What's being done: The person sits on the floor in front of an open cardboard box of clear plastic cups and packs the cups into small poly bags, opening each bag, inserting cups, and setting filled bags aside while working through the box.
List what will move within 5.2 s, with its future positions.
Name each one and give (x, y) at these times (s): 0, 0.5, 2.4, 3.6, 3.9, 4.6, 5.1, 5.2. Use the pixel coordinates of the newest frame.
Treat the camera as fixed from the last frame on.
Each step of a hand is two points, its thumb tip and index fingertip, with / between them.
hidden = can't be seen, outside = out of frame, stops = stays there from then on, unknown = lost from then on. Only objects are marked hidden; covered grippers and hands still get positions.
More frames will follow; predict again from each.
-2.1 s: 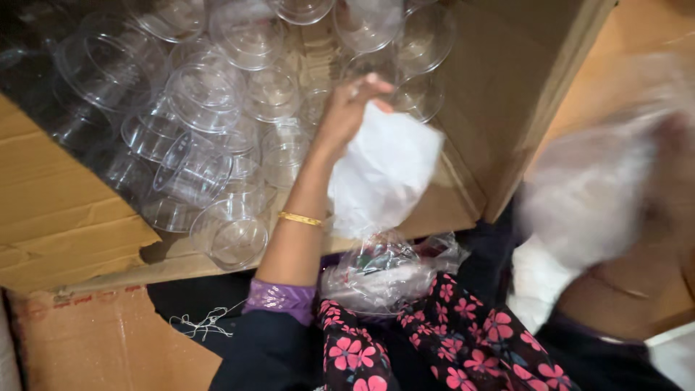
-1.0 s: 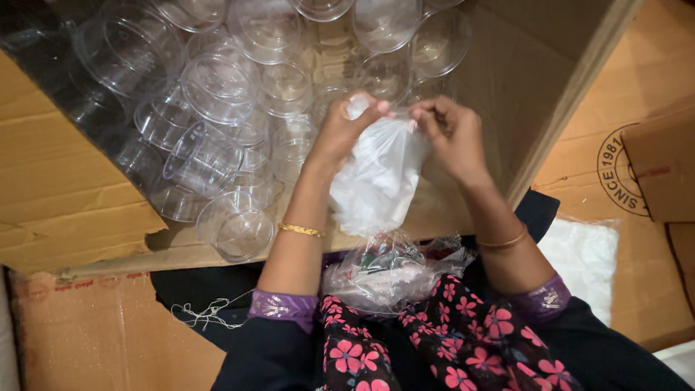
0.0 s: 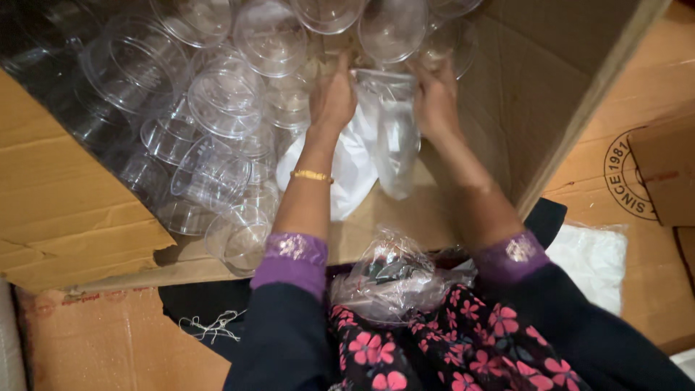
bunch of white poly bags: (337, 174) (349, 170) (385, 182) (353, 164) (351, 162) (353, 172) (345, 191) (361, 182)
clear poly bag: hidden hidden hidden (388, 108) (387, 128) (362, 139) (400, 191) (430, 218)
clear plastic cup: (386, 87) (392, 105) hidden hidden hidden hidden hidden hidden
clear plastic cup: (392, 29) (392, 29) (392, 29) (392, 29) (387, 89) (358, 118) (398, 172) (435, 205)
left hand: (352, 75)/(347, 50) (353, 98)/(355, 87) (376, 109)/(392, 118) (350, 85)/(340, 92) (357, 84)/(353, 87) (323, 93)/(323, 86) (374, 99)/(372, 110) (386, 97)/(384, 113)
right hand: (423, 89)/(411, 62) (421, 111)/(415, 74) unknown

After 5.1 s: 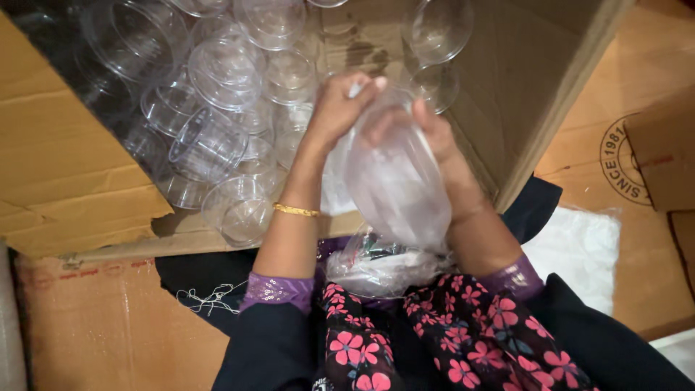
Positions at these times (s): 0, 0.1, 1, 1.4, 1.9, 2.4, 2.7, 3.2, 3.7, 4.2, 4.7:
bunch of white poly bags: (342, 174) (359, 164) (372, 164) (369, 169) (357, 189) (347, 164) (338, 171) (340, 178) (384, 172) (374, 170) (365, 171)
clear poly bag: (396, 174) (425, 199) hidden hidden hidden hidden hidden hidden hidden hidden hidden
clear poly bag: hidden hidden hidden (396, 135) (387, 154) (361, 128) (370, 127) (387, 144) (554, 199) hidden hidden
clear plastic cup: (393, 147) (426, 177) hidden hidden hidden hidden hidden hidden hidden hidden hidden
clear plastic cup: hidden hidden hidden hidden (369, 78) (369, 78) (355, 85) (387, 115) (566, 166) hidden hidden
left hand: (372, 81)/(370, 92) (384, 78)/(382, 96) (348, 67)/(372, 90) (380, 99)/(380, 97) (344, 116)/(341, 128) (308, 114)/(307, 114) (329, 89)/(330, 85) (360, 94)/(360, 90) (400, 86)/(403, 98) (369, 78)/(388, 102) (370, 94)/(384, 97)
right hand: (396, 110)/(380, 108) (449, 123)/(433, 119) (585, 57)/(582, 36) (405, 110)/(402, 107) (454, 118)/(440, 125) (362, 79)/(350, 67) (396, 82)/(383, 68) (415, 96)/(413, 94) (629, 126)/(568, 137) outside (398, 121)/(395, 115)

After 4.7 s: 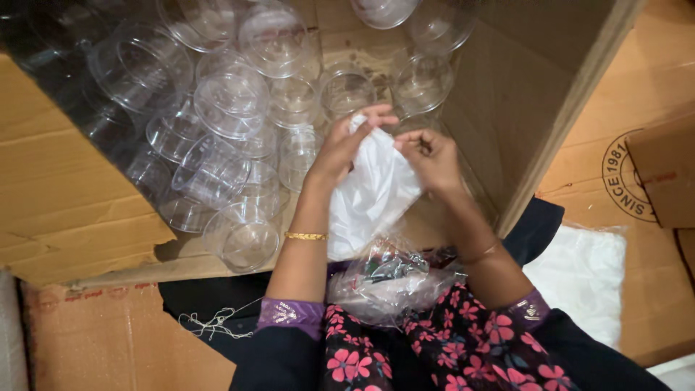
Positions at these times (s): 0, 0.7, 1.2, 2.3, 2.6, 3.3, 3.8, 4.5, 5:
bunch of white poly bags: (367, 190) (364, 192) (353, 194) (347, 195) (380, 193) (366, 184) (361, 192) (356, 200) (348, 164)
clear poly bag: (391, 163) (384, 158) (385, 141) (399, 162) (487, 226) (668, 30) stops
clear poly bag: hidden hidden hidden hidden hidden hidden (383, 155) (383, 152) (378, 137)
clear plastic cup: hidden hidden hidden (403, 151) (483, 183) hidden hidden hidden hidden
left hand: (371, 115)/(385, 117) (374, 123)/(372, 128) (338, 116)/(335, 127) (368, 120)/(363, 126) (410, 110)/(411, 127) (359, 104)/(375, 114) (369, 116)/(377, 119) (339, 110)/(344, 123) (334, 89)/(329, 83)
right hand: (399, 139)/(396, 133) (402, 132)/(400, 129) (464, 98)/(442, 102) (422, 108)/(405, 112) (532, 155)/(499, 161) (645, 8)/(639, 0) (403, 127)/(400, 125) (448, 109)/(435, 121) (405, 87)/(401, 70)

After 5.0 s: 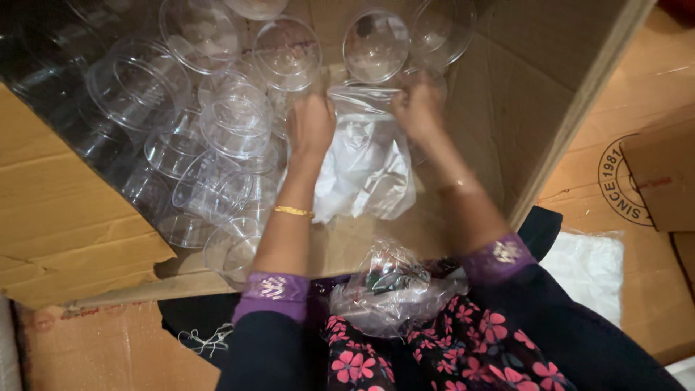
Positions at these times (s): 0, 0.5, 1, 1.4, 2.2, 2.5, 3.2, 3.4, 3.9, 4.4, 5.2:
bunch of white poly bags: (345, 174) (343, 186) (346, 203) (363, 210) (344, 248) (343, 231) (349, 224) (373, 219) (336, 231) (321, 234) (293, 196)
clear poly bag: (655, 49) (655, 49) (655, 49) (655, 49) (655, 49) outside (637, 96) (564, 145) (378, 197) (398, 212) (318, 154)
clear poly bag: (375, 147) (387, 164) (382, 169) (582, 260) hidden hidden hidden hidden hidden hidden hidden
clear plastic cup: (376, 46) (369, 132) (385, 171) (589, 245) hidden hidden hidden hidden hidden hidden hidden
left hand: (329, 100)/(325, 94) (338, 113)/(345, 108) (335, 140)/(334, 139) (397, 142)/(407, 147) (361, 179)/(367, 187) (351, 202)/(361, 205) (377, 159)/(385, 156) (414, 170)/(425, 141) (350, 200)/(347, 195) (337, 160)/(333, 169) (255, 127)/(253, 121)
right hand: (400, 96)/(396, 80) (400, 112)/(395, 106) (394, 136)/(365, 141) (643, 199)/(600, 199) (566, 47)/(583, 23) (598, 22)/(621, 8) (594, 145)/(596, 140) (577, 182)/(565, 157) (412, 203)/(413, 200) (394, 168)/(376, 139) (314, 129)/(306, 112)

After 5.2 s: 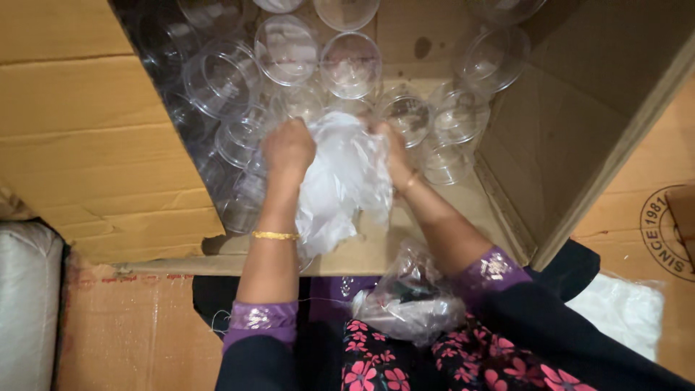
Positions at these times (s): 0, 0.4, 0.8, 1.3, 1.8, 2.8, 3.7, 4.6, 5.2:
bunch of white poly bags: (326, 201) (381, 183) (378, 209) (376, 227) (380, 227) (384, 229) (366, 221) (368, 215) (377, 230)
clear poly bag: (358, 163) (442, 149) (471, 212) (670, 187) hidden hidden hidden hidden hidden
clear poly bag: hidden hidden hidden hidden hidden (410, 196) (420, 173) (398, 191) (414, 225)
clear plastic cup: (350, 125) (426, 132) (457, 185) (643, 192) hidden hidden hidden hidden hidden
clear plastic cup: hidden hidden hidden (402, 120) (402, 120) (402, 120) (402, 120) (401, 161) (422, 209)
left hand: (302, 131)/(300, 125) (377, 108)/(384, 102) (428, 126)/(431, 127) (404, 156)/(413, 159) (391, 143)/(402, 150) (392, 159)/(394, 146) (379, 148)/(370, 151) (374, 136)/(382, 136) (424, 147)/(420, 151)
right hand: (358, 140)/(352, 123) (443, 102)/(435, 101) (490, 150)/(430, 177) (663, 151)/(688, 163) outside/(687, 121) (423, 171)/(422, 164) (492, 121)/(475, 128) (432, 147)/(427, 147) (427, 169)/(406, 183)

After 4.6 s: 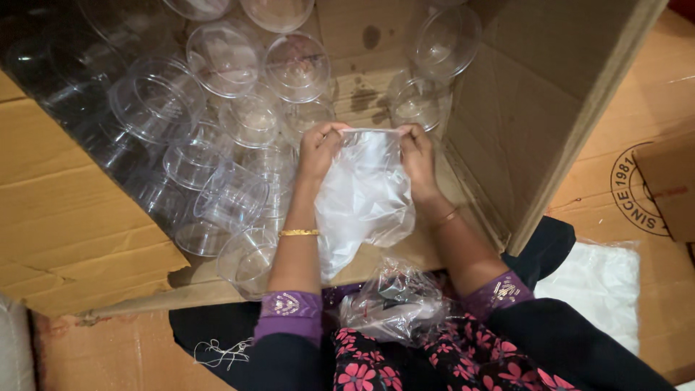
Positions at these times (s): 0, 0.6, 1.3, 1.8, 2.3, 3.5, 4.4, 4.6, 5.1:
bunch of white poly bags: (347, 212) (357, 229) (373, 223) (378, 215) (365, 237) (350, 203) (374, 208) stops
clear poly bag: (375, 182) (392, 219) (661, 19) hidden hidden hidden hidden hidden hidden
clear poly bag: hidden hidden hidden hidden (392, 199) (374, 169) (617, 129) hidden hidden
clear plastic cup: (371, 154) (395, 206) (660, 19) hidden hidden hidden hidden hidden hidden
clear plastic cup: hidden hidden (379, 110) (379, 110) (379, 110) (372, 145) (606, 136) hidden hidden
left hand: (342, 130)/(350, 129) (392, 137)/(388, 142) (378, 135)/(389, 147) (355, 118)/(386, 139) (372, 144)/(379, 156) (338, 127)/(343, 125) (380, 120)/(390, 131) (366, 116)/(377, 128) (360, 118)/(371, 108)
right hand: (402, 133)/(397, 134) (398, 161)/(378, 178) outside/(675, 24) (420, 176)/(433, 142) (412, 153)/(407, 164) (408, 126)/(401, 130) (662, 86)/(665, 91) outside/(682, 6) (393, 155)/(391, 147)

